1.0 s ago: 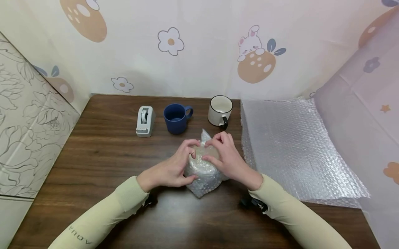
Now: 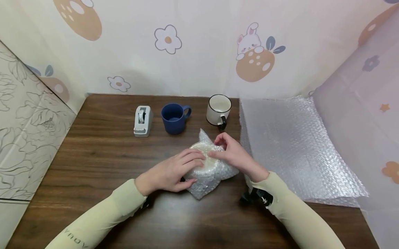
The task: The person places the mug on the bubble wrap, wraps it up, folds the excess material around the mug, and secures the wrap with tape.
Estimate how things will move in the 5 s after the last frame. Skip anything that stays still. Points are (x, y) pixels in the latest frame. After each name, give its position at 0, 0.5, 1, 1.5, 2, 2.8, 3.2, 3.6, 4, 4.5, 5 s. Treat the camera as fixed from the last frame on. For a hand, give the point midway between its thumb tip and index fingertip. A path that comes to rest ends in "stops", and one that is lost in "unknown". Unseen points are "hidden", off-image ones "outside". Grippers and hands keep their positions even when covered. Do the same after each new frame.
left hand: (206, 173) (208, 173) (209, 174) (207, 173) (157, 135) (142, 124) (144, 127) (144, 129) (145, 126) (144, 129) (145, 135)

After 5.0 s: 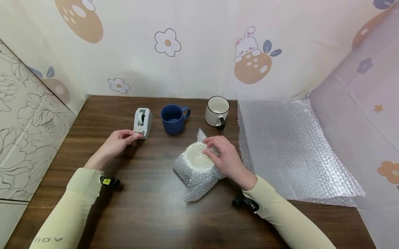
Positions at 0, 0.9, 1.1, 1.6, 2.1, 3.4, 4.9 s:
strip of clear tape: hidden hidden hidden hidden hidden (134, 134) (181, 132)
left hand: (144, 136) (138, 151) (137, 147) (140, 147) (144, 148) (133, 145) (190, 157)

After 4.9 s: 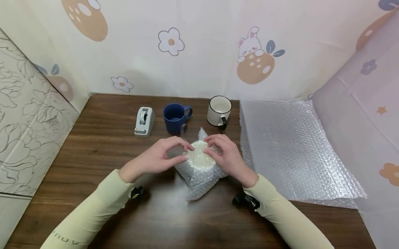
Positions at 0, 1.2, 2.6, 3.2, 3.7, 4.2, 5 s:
strip of clear tape: (183, 131) (199, 138) (202, 142) (201, 142) (197, 139) (196, 139) (204, 143)
left hand: (192, 156) (202, 157) (204, 160) (204, 159) (204, 159) (203, 160) (203, 155)
right hand: (212, 151) (214, 154) (211, 153) (206, 139) (201, 136) (202, 139) (217, 143)

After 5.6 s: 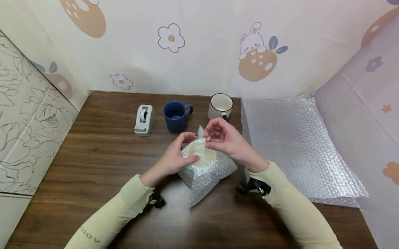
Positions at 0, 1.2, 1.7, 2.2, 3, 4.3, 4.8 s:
cream mug in bubble wrap: (203, 165) (204, 165) (204, 165) (205, 165) (204, 165) (200, 165) (169, 165)
strip of clear tape: (205, 139) (197, 136) (194, 133) (194, 133) (200, 129) hidden hidden
left hand: (203, 147) (205, 159) (206, 167) (208, 167) (207, 164) (192, 152) (160, 150)
right hand: (212, 138) (198, 138) (197, 130) (197, 133) (205, 127) (222, 166) (190, 165)

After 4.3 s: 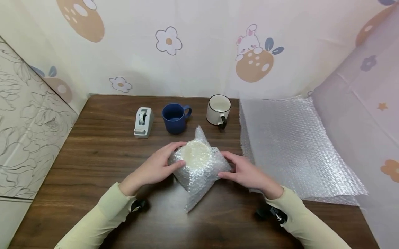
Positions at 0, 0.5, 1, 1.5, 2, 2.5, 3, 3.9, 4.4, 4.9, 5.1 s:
cream mug in bubble wrap: (199, 165) (168, 166) (133, 162) (114, 155) (106, 151) stops
bubble wrap sheet: (290, 145) (290, 145) (290, 145) (290, 145) (290, 145) (290, 145) (290, 145) (306, 145) (268, 137) (210, 165) (208, 168)
left hand: (191, 153) (159, 151) (122, 147) (104, 139) (96, 130) (96, 125) (149, 139) (173, 158) (174, 154) (173, 142) (170, 157)
right hand: (221, 166) (189, 165) (154, 164) (133, 161) (123, 165) (167, 145) (243, 137) (297, 144) (267, 173) (231, 214) (228, 221)

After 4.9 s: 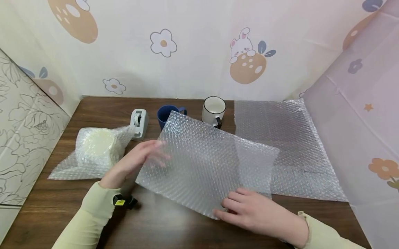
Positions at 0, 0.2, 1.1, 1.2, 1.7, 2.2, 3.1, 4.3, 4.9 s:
bubble wrap sheet: (206, 166) (203, 169) (192, 185) (193, 185) (196, 186) (200, 187) stops
bubble wrap sheet: (287, 147) (287, 147) (286, 147) (290, 148) (296, 147) stops
left hand: (168, 144) (165, 159) (145, 177) (146, 178) (146, 180) (151, 179) (167, 190) (168, 189) (169, 186)
right hand: (227, 214) (224, 222) (265, 168) (268, 171) (283, 175) (286, 176) (268, 146) (220, 127) (231, 123)

